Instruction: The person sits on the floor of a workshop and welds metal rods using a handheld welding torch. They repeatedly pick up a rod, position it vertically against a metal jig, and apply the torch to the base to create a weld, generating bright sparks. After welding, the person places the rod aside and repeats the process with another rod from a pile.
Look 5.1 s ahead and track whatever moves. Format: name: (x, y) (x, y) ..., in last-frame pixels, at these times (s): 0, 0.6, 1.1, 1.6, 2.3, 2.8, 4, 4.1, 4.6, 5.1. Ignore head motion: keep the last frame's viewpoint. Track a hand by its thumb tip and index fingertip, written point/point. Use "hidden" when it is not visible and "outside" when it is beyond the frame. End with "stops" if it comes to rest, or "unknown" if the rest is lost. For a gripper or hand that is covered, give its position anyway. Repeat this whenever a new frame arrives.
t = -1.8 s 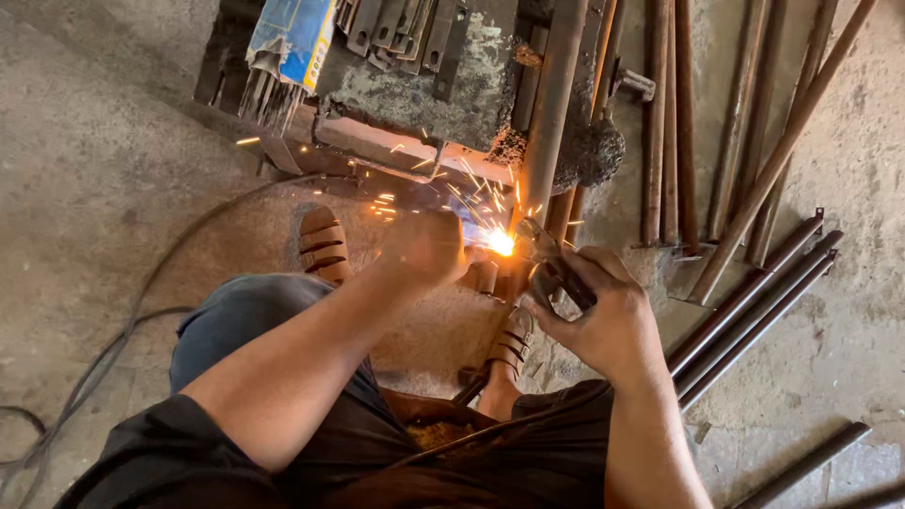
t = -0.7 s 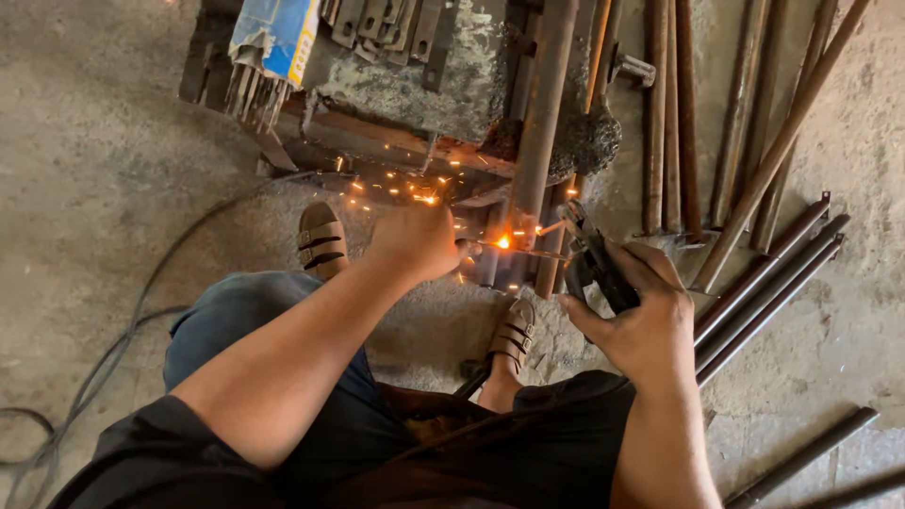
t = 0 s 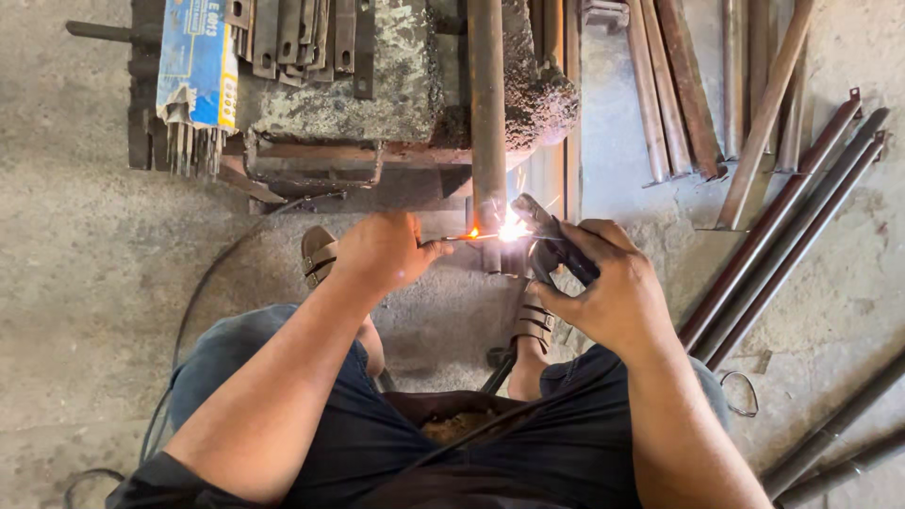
black welding electrode holder: (563, 247) (567, 253) (563, 254) (613, 225) (543, 284) (534, 288) (538, 289) (538, 289) (540, 289) (637, 262)
left hand: (451, 251)/(410, 246) (453, 249)/(410, 246) (454, 250)/(409, 240) (449, 251)/(408, 248) (437, 185)/(398, 199) (432, 179)/(391, 200) (425, 177)/(387, 195) (425, 176)/(388, 192) (412, 174)/(394, 183) (456, 122)/(421, 86)
right hand: (540, 289)/(563, 225) (539, 290)/(563, 225) (539, 293)/(562, 227) (568, 251)/(604, 211) (516, 319)/(550, 259) (510, 313)/(542, 254) (510, 313)/(543, 253) (510, 313)/(541, 253) (514, 304)/(542, 256) (649, 248)/(642, 239)

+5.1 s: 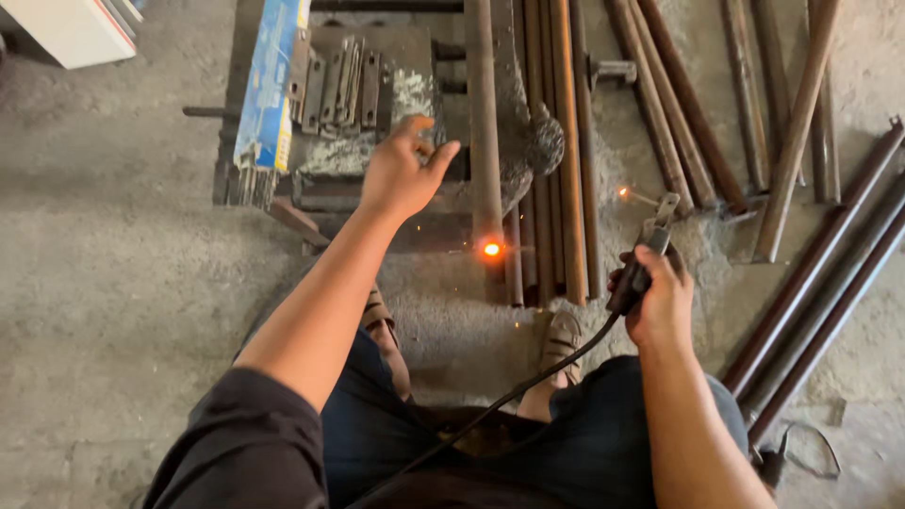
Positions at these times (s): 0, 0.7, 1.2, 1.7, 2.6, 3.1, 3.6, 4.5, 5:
black welding electrode holder: (641, 266) (680, 264) (694, 282) (728, 299) (720, 302) (707, 305) (722, 302) (710, 285) (696, 253)
rusty brown steel pipe: (482, 113) (489, 54) (477, 76) (505, 58) (850, 42) stops
flat steel bracket strip: (488, 253) (466, 310) (455, 341) (419, 328) (756, 186) stops
orange rusty steel pipe: (567, 141) (567, 141) (567, 141) (567, 141) (567, 141) (567, 141) (584, 114) (610, 66) (620, 9)
left hand: (456, 145)/(428, 120) (485, 154)/(470, 121) (481, 208)/(470, 211) (480, 214)/(454, 206) (517, 243)/(496, 240) (471, 285)/(455, 280) (544, 261)/(515, 255) (570, 234)/(567, 241) (596, 140)/(585, 149)
right hand: (649, 251)/(644, 245) (681, 260)/(677, 252) (690, 278)/(695, 258) (748, 301)/(726, 280) (735, 298)/(718, 288) (723, 299)/(707, 296) (724, 299)/(713, 293) (714, 272)/(711, 271) (697, 238)/(693, 245)

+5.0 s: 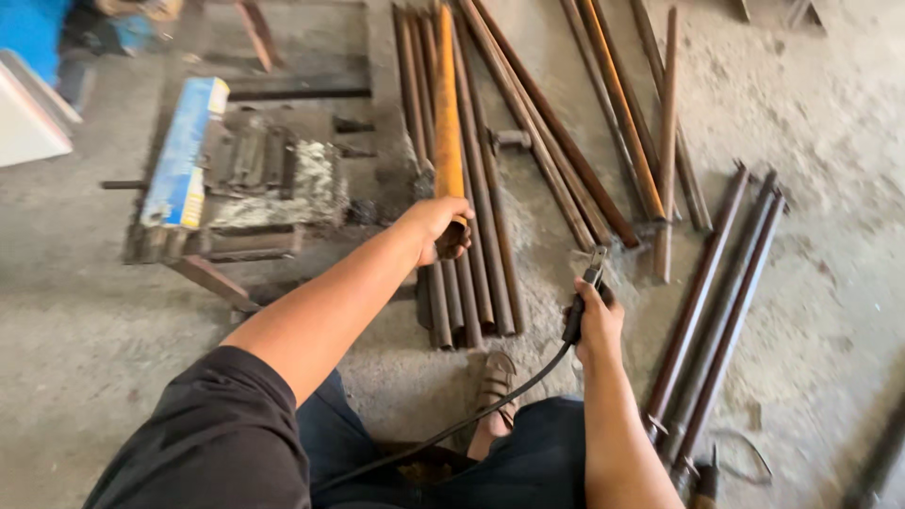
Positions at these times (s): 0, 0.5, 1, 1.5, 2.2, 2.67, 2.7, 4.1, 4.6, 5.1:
black welding electrode holder: (584, 296) (535, 309) (529, 314) (523, 310) (527, 302) (529, 295) (529, 294) stops
orange rusty steel pipe: (448, 120) (415, 160) (401, 126) (367, 126) (322, 104) (333, 141) (334, 142) (334, 168) stops
left hand: (469, 218)/(462, 226) (398, 302)/(394, 312) (428, 329)/(420, 323) (440, 316)/(437, 323) (392, 283)/(391, 290) (369, 259)/(383, 268) (368, 258)/(382, 268) (382, 254)/(383, 261) (386, 257)/(387, 260) (366, 253)/(375, 270)
right hand: (579, 282)/(581, 288) (531, 287)/(533, 291) (520, 291)/(525, 292) (510, 292)/(517, 290) (515, 288)/(522, 286) (514, 281)/(525, 274) (514, 280)/(525, 274) (514, 274)/(528, 262) stops

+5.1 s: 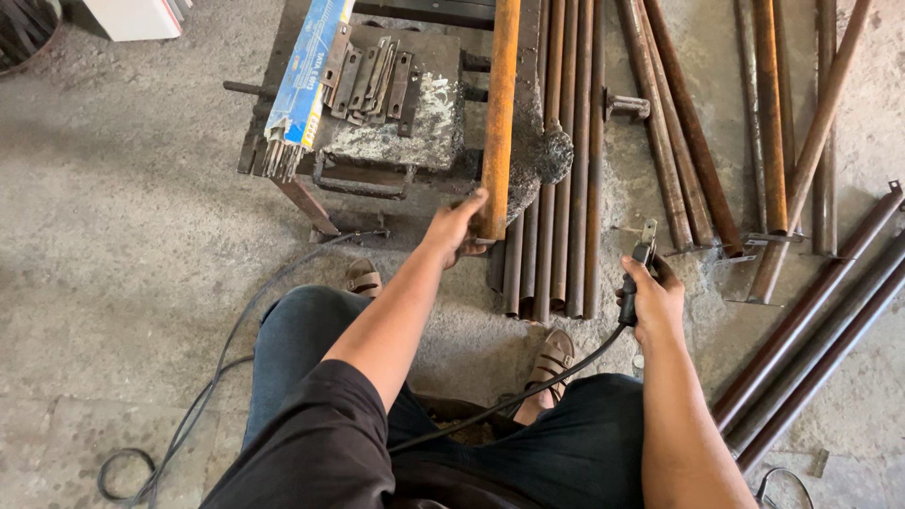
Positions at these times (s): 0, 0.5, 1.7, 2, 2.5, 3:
black welding electrode holder: (636, 277) (652, 294) (639, 294) stops
flat steel bracket strip: (399, 85) (399, 85) (421, 103) (412, 128) (397, 175) (450, 213)
left hand: (483, 195)/(480, 216) (433, 169)/(419, 169) (411, 137)/(404, 131) (394, 129)/(386, 127) (377, 177)/(370, 169) (423, 236)/(417, 235)
right hand: (626, 260)/(639, 252) (641, 277)/(652, 271) (628, 276)/(639, 268) stops

